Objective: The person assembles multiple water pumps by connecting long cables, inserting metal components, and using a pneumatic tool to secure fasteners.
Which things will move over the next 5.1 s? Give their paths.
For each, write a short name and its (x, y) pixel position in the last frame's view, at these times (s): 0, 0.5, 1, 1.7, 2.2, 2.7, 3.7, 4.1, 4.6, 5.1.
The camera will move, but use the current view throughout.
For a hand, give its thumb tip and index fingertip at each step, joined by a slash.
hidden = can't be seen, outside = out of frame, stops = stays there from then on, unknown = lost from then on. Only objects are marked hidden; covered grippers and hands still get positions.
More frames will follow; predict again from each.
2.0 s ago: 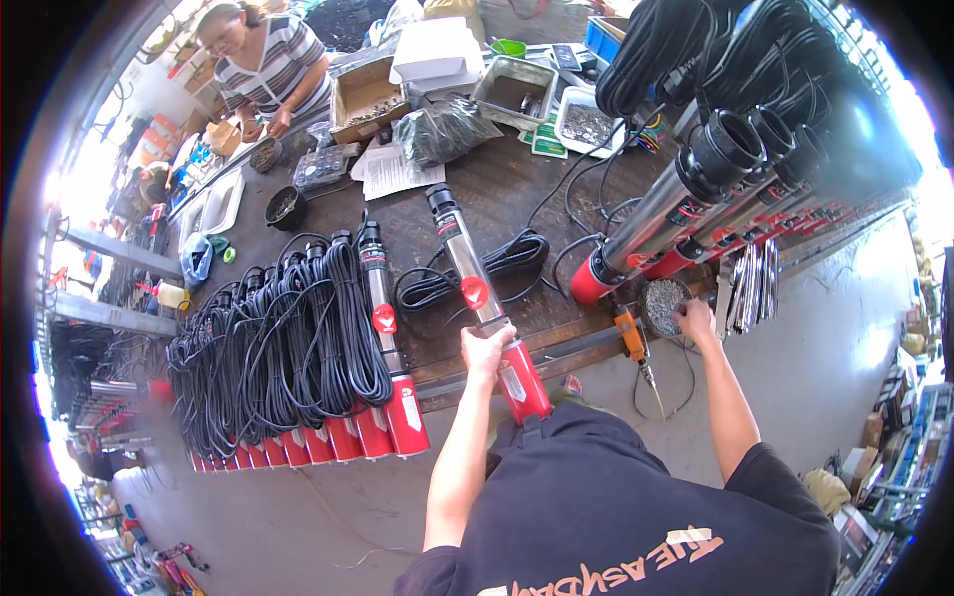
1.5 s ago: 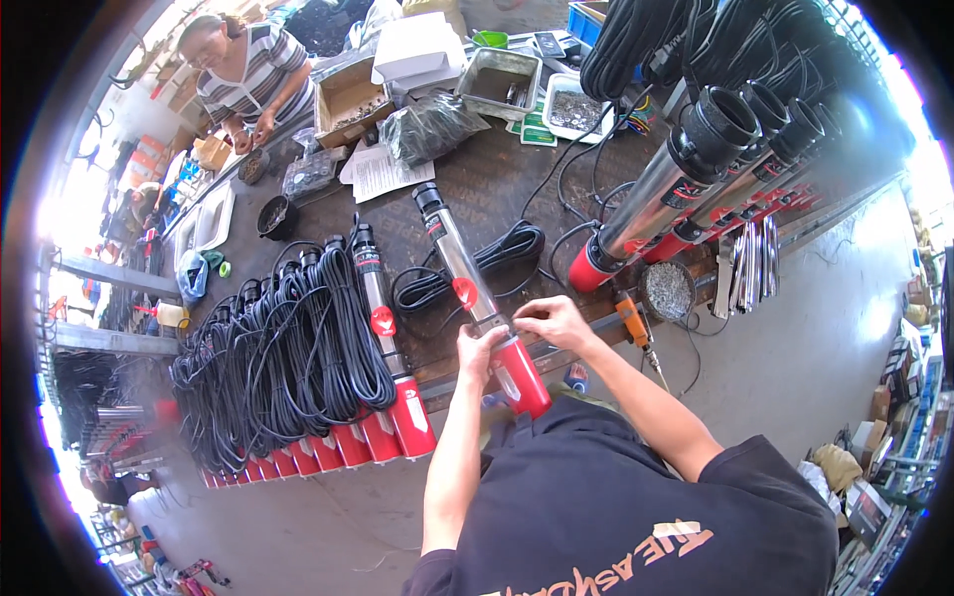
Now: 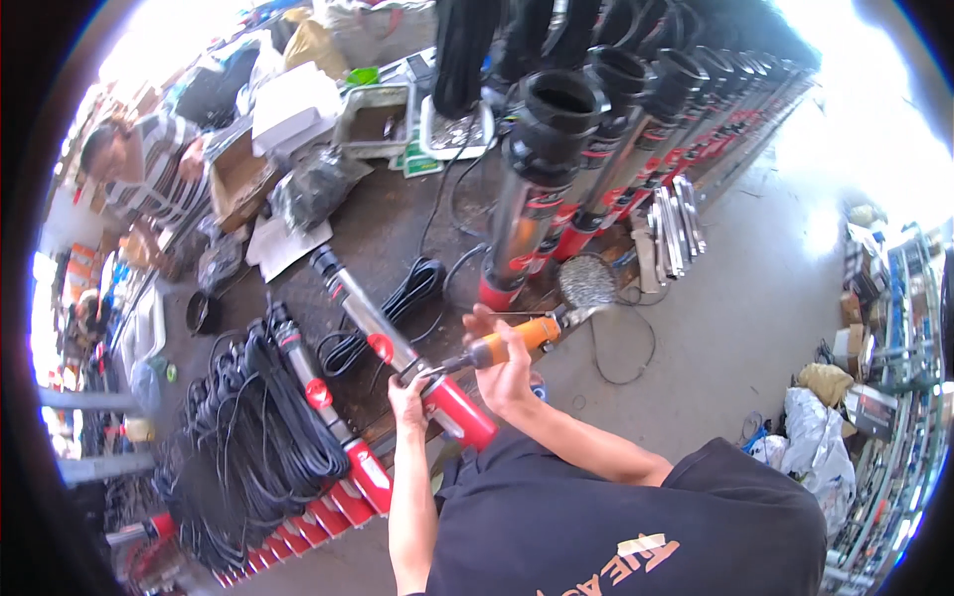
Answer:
orange pneumatic screwdriver: (514, 341) (460, 325) (459, 326) (457, 327) (458, 337) (465, 334) (672, 364) (602, 361) (518, 382) (495, 378)
left hand: (430, 373)/(415, 367) (438, 367)/(419, 365) (436, 366)/(417, 362) (436, 366)/(417, 363) (438, 368)/(418, 367) (425, 366)/(408, 363) (551, 304)/(553, 309) (472, 357)/(488, 352) (447, 384)/(459, 383) (440, 387)/(449, 381)
right hand: (505, 324)/(482, 309) (432, 328)/(436, 313) (435, 331)/(438, 317) (432, 332)/(437, 317) (431, 343)/(435, 333) (438, 335)/(443, 328) (636, 339)/(649, 333) (561, 352)/(575, 334) (488, 381)/(491, 365) (474, 376)/(475, 360)

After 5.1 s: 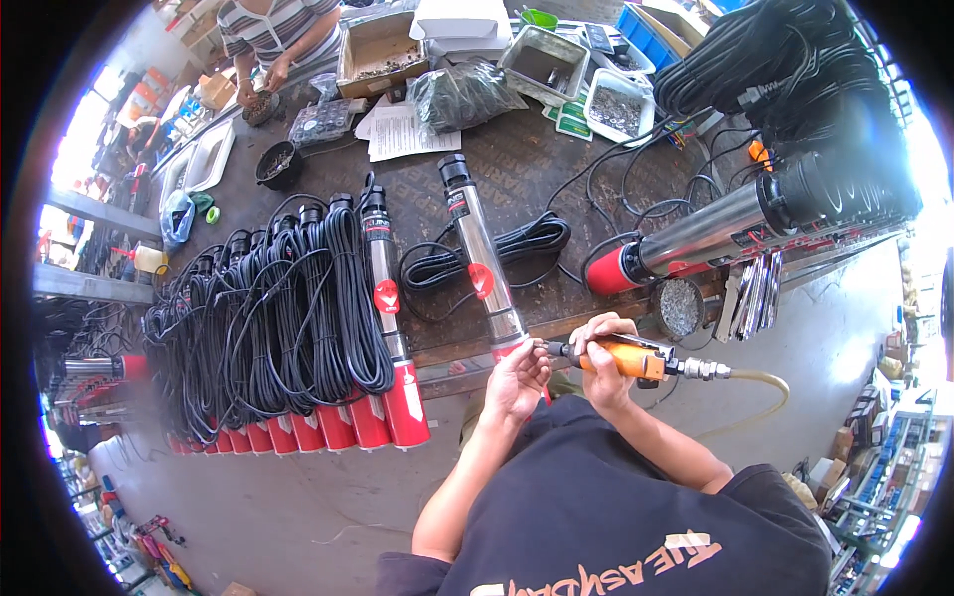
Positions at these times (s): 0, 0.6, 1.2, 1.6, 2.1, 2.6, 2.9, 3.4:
steel water pump with red base: (492, 288) (492, 288) (494, 288) (494, 283) (512, 308) (503, 307) stops
orange pneumatic screwdriver: (626, 359) (585, 331) (572, 318) (585, 302) (654, 353) (659, 376) (674, 365) (640, 302)
left hand: (526, 342)/(535, 340) (513, 329)/(519, 331) (473, 306)/(484, 314) (511, 297)/(503, 303) (530, 303)/(524, 295) (534, 283)/(521, 288) (556, 294)/(554, 293) (512, 284)/(525, 286)
right hand: (592, 348)/(602, 333) (553, 321)/(562, 310) (537, 315)/(547, 306) (552, 296)/(559, 290) (636, 338)/(644, 329) (639, 365)/(644, 352) (653, 350)/(664, 336) (601, 289)/(613, 262)

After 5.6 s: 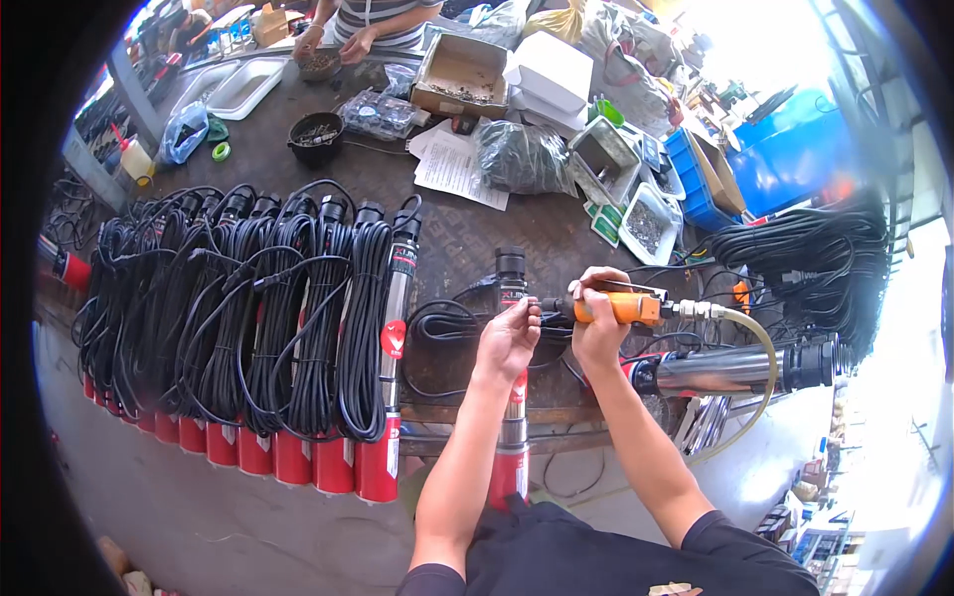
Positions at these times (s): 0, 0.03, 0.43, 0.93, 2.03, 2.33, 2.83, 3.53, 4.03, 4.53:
steel water pump with red base: (514, 395) (514, 395) (514, 395) (514, 395) (446, 380) (431, 400) (422, 405) (446, 381) stops
orange pneumatic screwdriver: (617, 308) (616, 307) (593, 274) (575, 265) (578, 412) stops
left hand: (518, 297)/(529, 299) (520, 296)/(531, 299) (519, 288)/(527, 285) (499, 359)/(498, 354) (465, 420)/(426, 391) (469, 456)/(426, 429) (473, 454)/(436, 427) (485, 419)/(451, 399) (437, 466)/(424, 456) (395, 512)/(392, 506)
right hand: (587, 292)/(595, 276) (588, 292)/(597, 275) (560, 264)/(567, 250) (543, 259)/(551, 249) (552, 383)/(525, 386) (455, 325)/(423, 328) (527, 351)/(502, 338) (482, 509)/(479, 497) (698, 436)/(698, 435) (691, 408)/(692, 408)

